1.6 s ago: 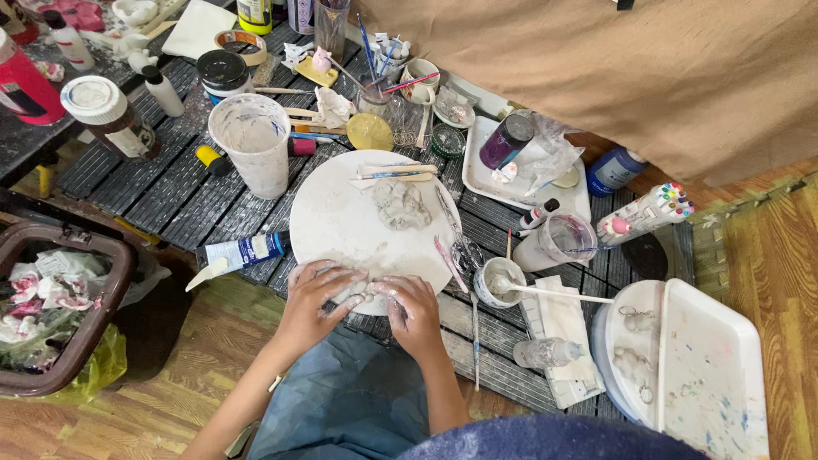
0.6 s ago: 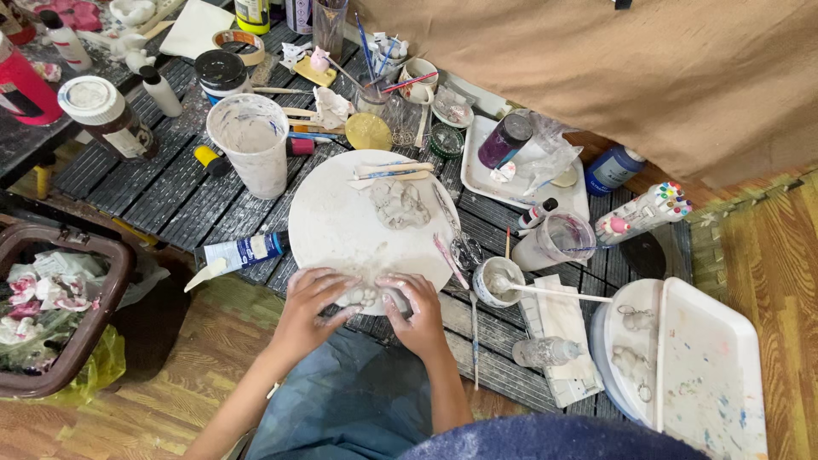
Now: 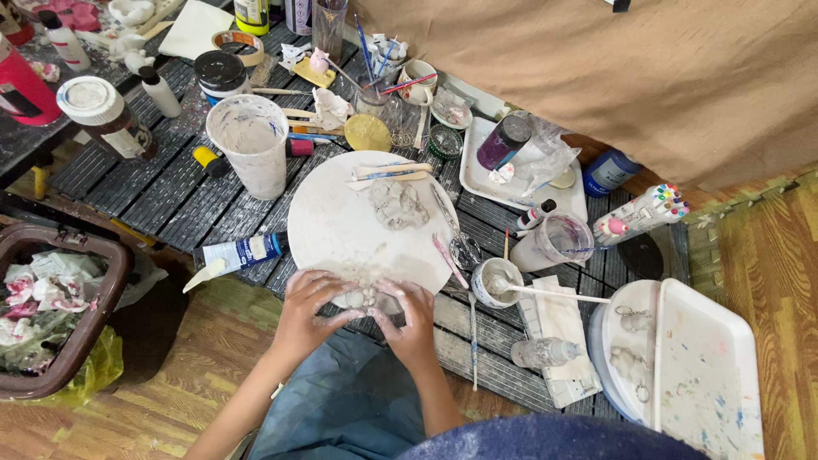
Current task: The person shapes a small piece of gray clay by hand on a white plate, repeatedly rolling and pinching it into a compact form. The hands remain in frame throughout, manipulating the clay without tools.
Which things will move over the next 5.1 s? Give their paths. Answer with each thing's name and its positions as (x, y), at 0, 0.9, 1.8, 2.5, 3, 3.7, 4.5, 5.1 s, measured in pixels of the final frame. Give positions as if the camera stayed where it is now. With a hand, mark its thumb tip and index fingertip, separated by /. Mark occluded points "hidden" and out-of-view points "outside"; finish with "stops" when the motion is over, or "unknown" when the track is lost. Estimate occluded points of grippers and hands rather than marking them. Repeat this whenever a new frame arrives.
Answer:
small gray clay figure: (363, 298) (355, 269) (352, 253) (359, 271) stops
tiny gray clay piece: hidden hidden hidden hidden (432, 209) (436, 292) (425, 313) (413, 318)
left hand: (355, 316)/(350, 285) (352, 280)/(352, 248) (355, 238)/(349, 204) (410, 215)/(409, 171) (403, 217)/(407, 171) (398, 316)/(401, 284) (418, 334)/(424, 308) (415, 330)/(409, 317)
right hand: (373, 310)/(382, 284) (396, 214)/(417, 183) (385, 191)/(400, 178) (427, 216)/(423, 196) (424, 204)/(430, 200) (447, 293)/(433, 283) (428, 310)/(431, 309) (413, 320)/(410, 309)

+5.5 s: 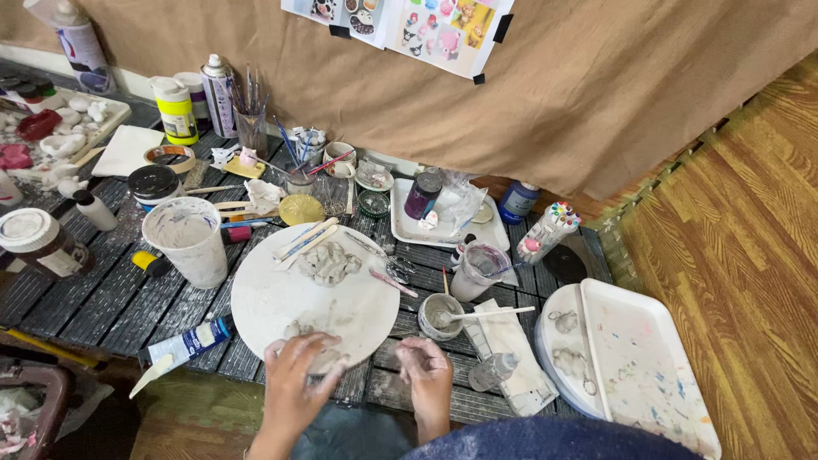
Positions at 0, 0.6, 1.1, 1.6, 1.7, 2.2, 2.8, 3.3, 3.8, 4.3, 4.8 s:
tiny gray clay piece: (403, 353) (379, 355) (365, 358) (406, 354) (414, 353) (416, 355) (429, 350) (414, 352) (420, 354) (419, 355) (376, 357)
left hand: (344, 364)/(332, 342) (372, 381)/(373, 357) (359, 374)/(361, 359) (393, 360)/(394, 347) (402, 360)/(401, 344) (402, 366)/(401, 350) (319, 264)/(316, 256) (398, 365)/(405, 346) (341, 283)/(339, 268) (333, 290)/(317, 243) (373, 368)/(374, 343)
right hand: (402, 348)/(401, 342) (376, 359)/(382, 358) (374, 361)/(371, 357) (409, 358)/(409, 353) (416, 359)/(417, 353) (420, 360)/(416, 350) (433, 351)/(425, 339) (414, 354)/(411, 332) (420, 355)/(413, 343) (417, 355)/(415, 348) (383, 357)/(380, 348)

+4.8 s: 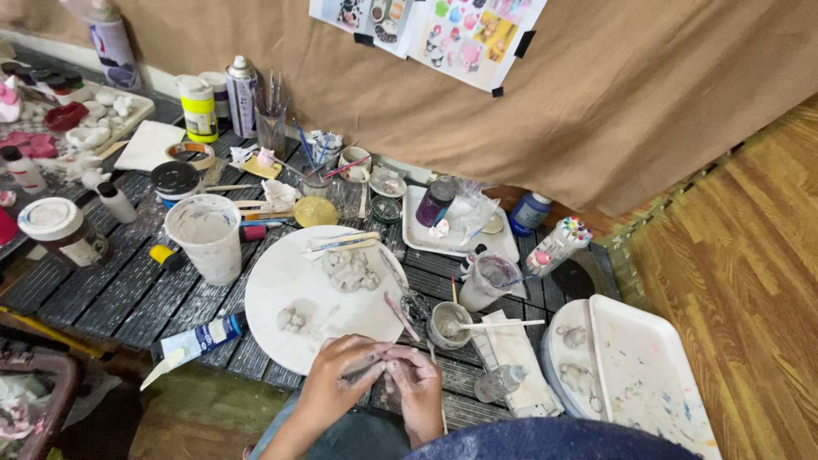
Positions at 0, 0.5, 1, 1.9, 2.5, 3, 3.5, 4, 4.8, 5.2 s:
tiny gray clay piece: (385, 359) (396, 368) (386, 365) (272, 327) (285, 333) (352, 344) (366, 358) (363, 352) hidden hidden
left hand: (382, 370)/(384, 345) (390, 387)/(400, 366) (376, 378)/(378, 366) (278, 329)/(281, 308) (288, 336)/(285, 328) (339, 349)/(345, 332) (356, 363)/(352, 353) (361, 360)/(358, 314) (343, 324)/(377, 300) (315, 334)/(354, 287)
right hand: (391, 359)/(388, 350) (394, 371)/(390, 358) (389, 373)/(389, 364) (373, 268)/(376, 261) (353, 270)/(358, 257) (358, 354)/(363, 333) (370, 367)/(375, 346) (368, 363)/(372, 345) (346, 345)/(363, 294) (338, 345)/(365, 299)

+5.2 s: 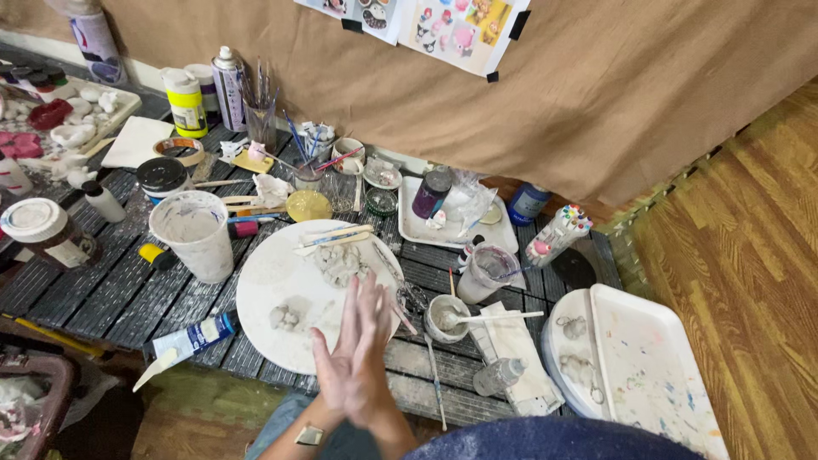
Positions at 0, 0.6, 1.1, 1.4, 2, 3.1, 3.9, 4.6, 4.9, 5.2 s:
tiny gray clay piece: hidden (349, 313) (382, 328) (391, 345) (381, 347) (256, 322) (336, 335) (357, 354) (365, 357) (360, 362)
left hand: (313, 334)/(352, 283) (312, 277)/(358, 260) (327, 295)/(358, 278) (372, 358)/(375, 341) (372, 365)/(374, 344) (263, 323)/(255, 305) (335, 343)/(323, 323) (352, 369)/(354, 349) (357, 373)/(358, 358) (358, 379)/(358, 366)
right hand: (335, 345)/(363, 296) (356, 341)/(359, 315) (377, 334)/(377, 328) (404, 341)/(394, 340) (392, 344)/(377, 342) (330, 260)/(339, 232) (342, 348)/(344, 329) (362, 360)/(358, 349) (363, 359)/(360, 353) (365, 366)/(363, 363)

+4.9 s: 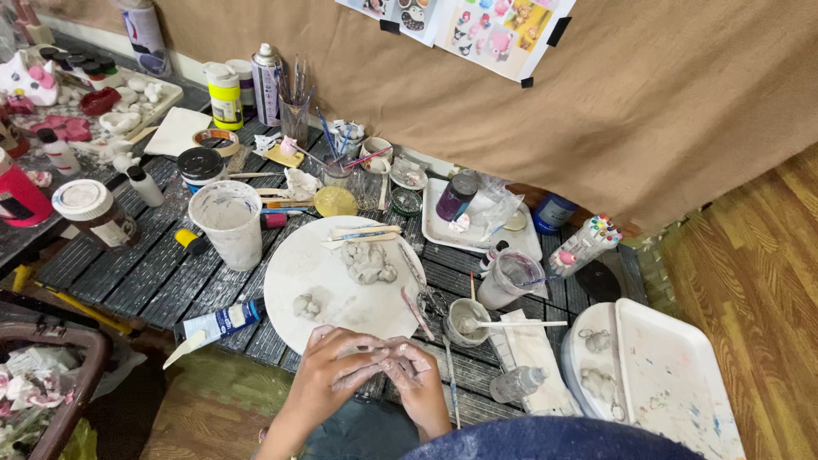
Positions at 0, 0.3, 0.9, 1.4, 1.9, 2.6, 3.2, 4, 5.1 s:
tiny gray clay piece: (386, 358) (381, 363) (393, 366) (391, 363) (399, 367) (399, 370) (397, 369) (397, 366) (403, 353)
left hand: (378, 373)/(380, 358) (380, 379)/(380, 366) (385, 382)/(391, 364) (385, 378)/(394, 357) (390, 382)/(397, 363) (393, 383)/(398, 365) (392, 379)/(388, 363) (393, 380)/(393, 359) (396, 362)/(402, 342)
right hand: (383, 360)/(380, 354) (385, 367)/(383, 364) (386, 374)/(387, 365) (391, 365)/(386, 362) (400, 370)/(392, 365) (405, 379)/(403, 368) (401, 380)/(397, 363) (400, 372)/(398, 360) (403, 360)/(405, 345)

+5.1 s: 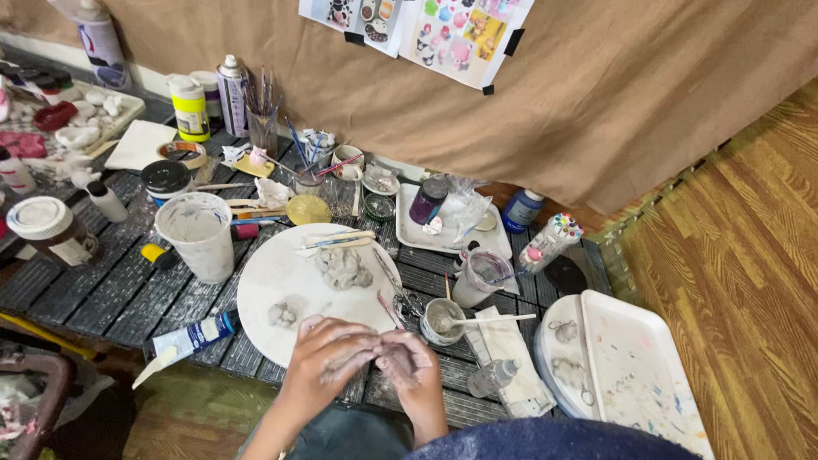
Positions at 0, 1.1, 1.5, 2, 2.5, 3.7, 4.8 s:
right hand: (380, 358)/(382, 342) (390, 348)/(390, 339) (396, 348)/(385, 340) (393, 354)/(387, 345) (399, 357)/(387, 354) (392, 355)/(385, 351) (385, 356)/(376, 349)

